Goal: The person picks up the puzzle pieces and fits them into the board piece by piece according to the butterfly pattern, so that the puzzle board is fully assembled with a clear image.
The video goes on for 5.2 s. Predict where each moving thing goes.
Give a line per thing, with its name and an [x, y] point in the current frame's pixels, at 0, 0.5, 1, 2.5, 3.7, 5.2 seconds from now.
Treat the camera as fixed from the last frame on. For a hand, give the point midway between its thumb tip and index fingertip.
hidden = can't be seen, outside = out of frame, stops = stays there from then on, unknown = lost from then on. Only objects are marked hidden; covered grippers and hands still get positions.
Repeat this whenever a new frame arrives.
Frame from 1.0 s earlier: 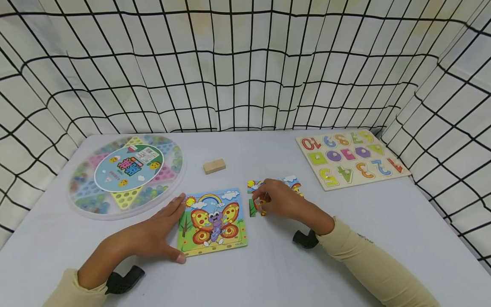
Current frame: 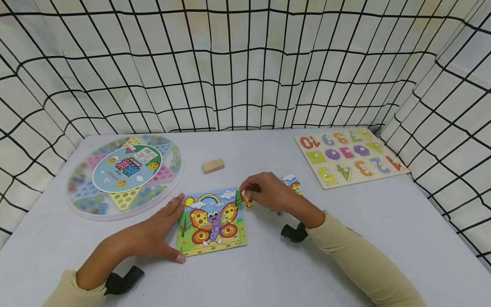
puzzle piece with tree and wing: [243, 199] [229, 202] [219, 208] [191, 221] stops
right hand: [234, 193] [221, 196] [210, 201] [183, 213] [184, 215] [250, 193]

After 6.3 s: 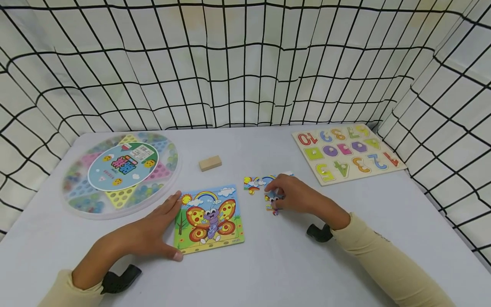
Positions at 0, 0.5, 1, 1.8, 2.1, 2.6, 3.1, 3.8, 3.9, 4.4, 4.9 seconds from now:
puzzle piece with butterfly face: [273, 202] [273, 203] [271, 203] [271, 205] [268, 203] [258, 198] [237, 201] [213, 209] [212, 211] stops
right hand: [260, 198] [259, 198] [257, 197] [261, 198] [258, 193] [247, 187] [227, 190] [203, 196] [202, 198] [194, 208] [196, 210]

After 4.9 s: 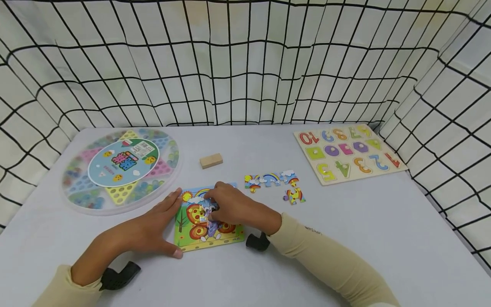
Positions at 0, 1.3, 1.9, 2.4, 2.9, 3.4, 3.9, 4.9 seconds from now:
puzzle piece with yellow spotted wing: [295, 196] [295, 196] [295, 196] [295, 196] [294, 196] [295, 197] [288, 197] [265, 194]
right hand: [197, 208] [224, 194] [270, 188] [287, 188] [287, 192] [286, 194] [279, 193] [257, 190]

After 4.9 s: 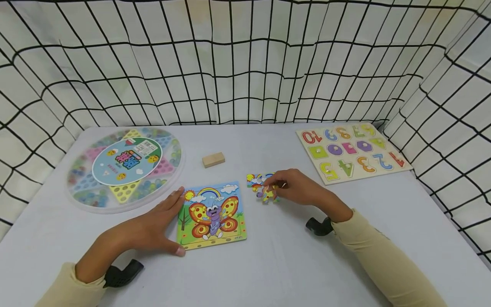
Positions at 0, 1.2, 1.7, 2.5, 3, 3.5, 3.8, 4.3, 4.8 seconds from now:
puzzle piece with yellow spotted wing: [267, 194] [238, 199] [227, 207] [230, 209] stops
right hand: [259, 189] [229, 195] [218, 201] [217, 206] [217, 206] [216, 206] [217, 206] [217, 203] [224, 191]

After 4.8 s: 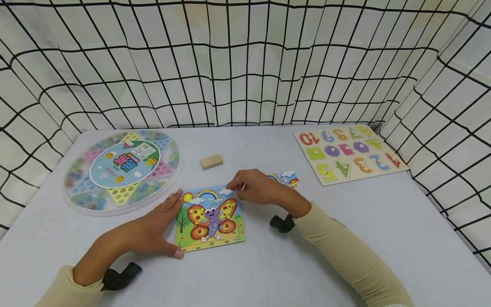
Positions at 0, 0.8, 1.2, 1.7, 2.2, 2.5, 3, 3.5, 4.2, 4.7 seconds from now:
puzzle piece with sun: [252, 181] [251, 182] [252, 183] [252, 183] [251, 183] [250, 184] [244, 181] [226, 185] [192, 194] [189, 198]
right hand: [222, 193] [235, 182] [238, 180] [241, 180] [240, 181] [239, 178] [232, 176] [214, 178] [184, 188] [179, 192]

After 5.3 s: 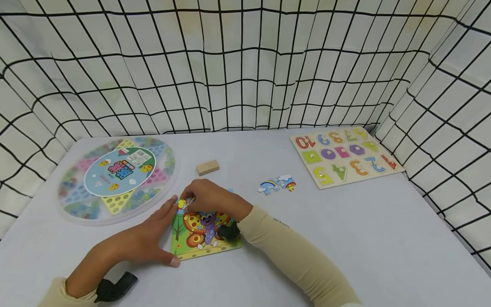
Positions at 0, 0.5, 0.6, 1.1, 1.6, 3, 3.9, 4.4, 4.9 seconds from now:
right hand: [175, 205] [175, 206] [175, 206] [177, 205] [193, 188] [256, 180] [258, 181] [257, 184] [255, 179]

